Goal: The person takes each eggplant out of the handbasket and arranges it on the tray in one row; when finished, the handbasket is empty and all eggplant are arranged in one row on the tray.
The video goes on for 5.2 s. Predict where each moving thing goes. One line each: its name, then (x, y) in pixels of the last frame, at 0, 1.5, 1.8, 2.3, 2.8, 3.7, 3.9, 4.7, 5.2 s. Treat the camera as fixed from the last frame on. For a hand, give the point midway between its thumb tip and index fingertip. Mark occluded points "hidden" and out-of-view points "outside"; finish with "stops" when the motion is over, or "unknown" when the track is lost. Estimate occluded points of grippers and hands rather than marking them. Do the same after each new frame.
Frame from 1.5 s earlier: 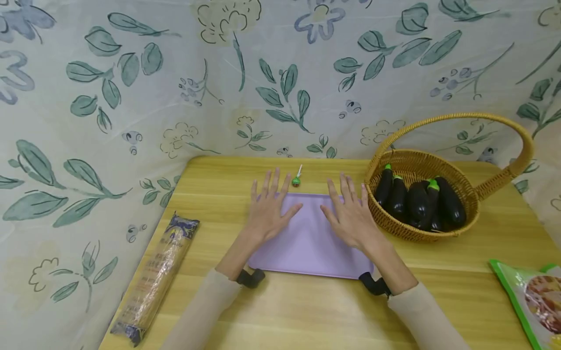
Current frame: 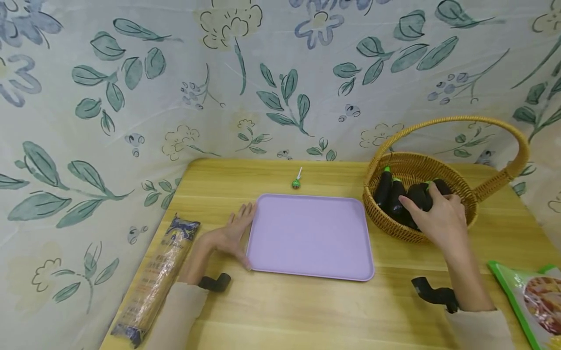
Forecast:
dark purple eggplant: (418, 197) (423, 198) (419, 199) (393, 205) (305, 216) (267, 228) (266, 229) (262, 230) (259, 230)
right hand: (424, 188) (432, 194) (431, 193) (402, 198) (312, 213) (272, 225) (270, 224) (266, 224) (265, 224)

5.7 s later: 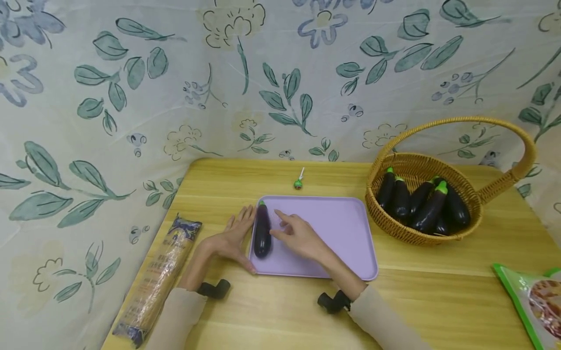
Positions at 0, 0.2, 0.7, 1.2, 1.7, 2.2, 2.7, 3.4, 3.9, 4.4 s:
right hand: (277, 220) (295, 217) (371, 202) (416, 183) (409, 182) (408, 185) (407, 191) (402, 187) (403, 184) (413, 191)

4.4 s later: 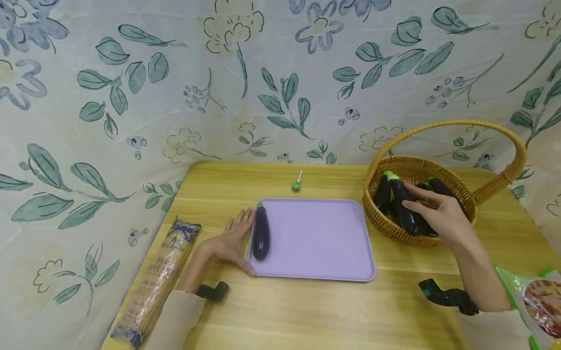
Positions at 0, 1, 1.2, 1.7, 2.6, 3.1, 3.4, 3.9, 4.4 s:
dark purple eggplant: (404, 204) (302, 222) (291, 225) (279, 229) stops
right hand: (409, 192) (303, 210) (291, 213) (278, 219) (277, 221) (281, 217) (292, 217) (347, 214) (426, 182)

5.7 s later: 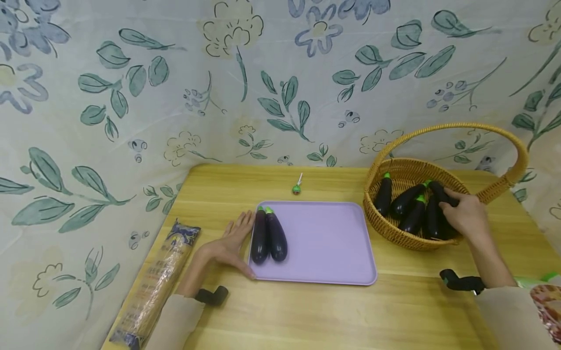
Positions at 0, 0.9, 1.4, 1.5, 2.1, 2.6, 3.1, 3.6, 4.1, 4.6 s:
dark purple eggplant: (445, 199) (445, 197) (435, 200) (431, 204) (383, 219) (312, 230) (293, 230) (291, 234) stops
right hand: (452, 194) (453, 188) (445, 190) (441, 192) (390, 210) (315, 221) (296, 223) (294, 226) (296, 224) (317, 217)

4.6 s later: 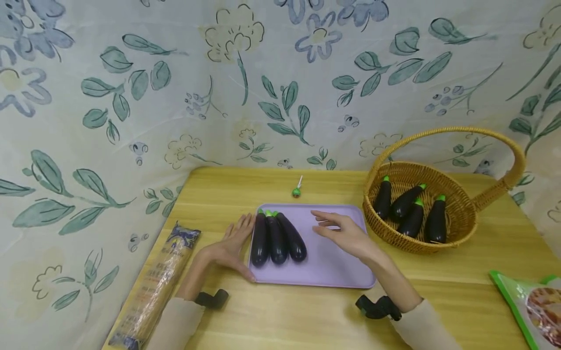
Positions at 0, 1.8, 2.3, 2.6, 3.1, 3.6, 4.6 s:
dark purple eggplant: (436, 221) hidden hidden hidden (433, 214) (435, 213) (406, 221)

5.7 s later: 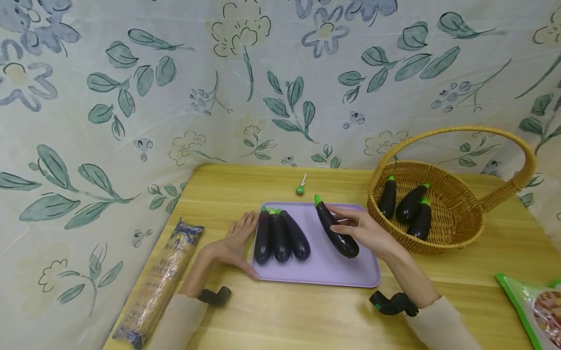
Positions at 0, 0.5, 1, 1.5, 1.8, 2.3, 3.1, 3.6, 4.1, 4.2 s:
dark purple eggplant: (337, 228) (319, 232) (316, 232) (316, 235) (316, 236) (316, 236) (318, 235) (321, 234) (318, 234) (316, 233)
right hand: (333, 217) (316, 220) (314, 222) stops

